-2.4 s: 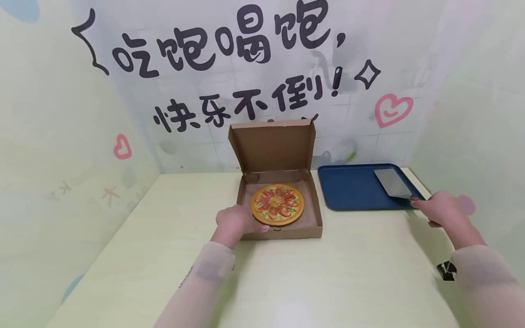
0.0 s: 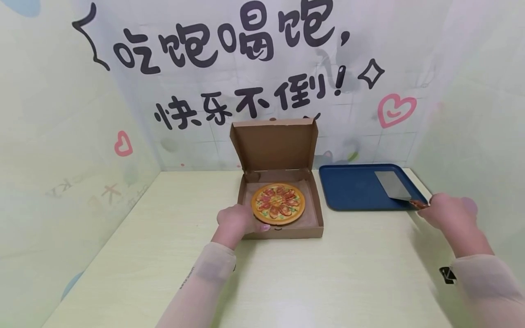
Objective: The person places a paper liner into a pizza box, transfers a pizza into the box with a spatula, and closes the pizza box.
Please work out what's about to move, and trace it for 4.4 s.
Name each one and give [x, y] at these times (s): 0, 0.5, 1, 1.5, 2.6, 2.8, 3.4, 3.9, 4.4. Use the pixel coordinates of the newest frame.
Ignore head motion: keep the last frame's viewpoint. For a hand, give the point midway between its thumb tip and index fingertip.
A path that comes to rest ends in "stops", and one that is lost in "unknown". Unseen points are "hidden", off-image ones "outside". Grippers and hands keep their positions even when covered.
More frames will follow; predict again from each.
left hand: [252, 216] [252, 216] [252, 216] [252, 214] [220, 152] [217, 139] [221, 121] [219, 121] [220, 136]

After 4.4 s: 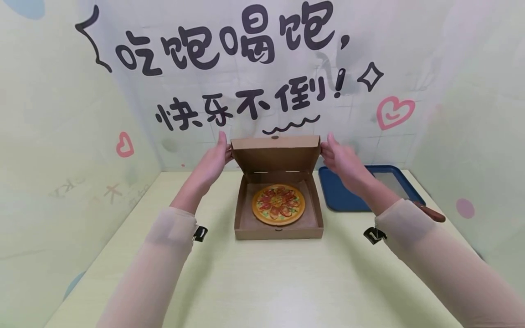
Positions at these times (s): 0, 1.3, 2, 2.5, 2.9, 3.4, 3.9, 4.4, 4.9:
cardboard pizza box: [277, 187] [278, 200] stops
left hand: [222, 138] [234, 208] [235, 222] [237, 221] [238, 220] [253, 221] [254, 227] [255, 231] [256, 233]
right hand: [316, 138] [307, 204] [307, 215] [307, 215] [307, 215] [296, 221] unknown

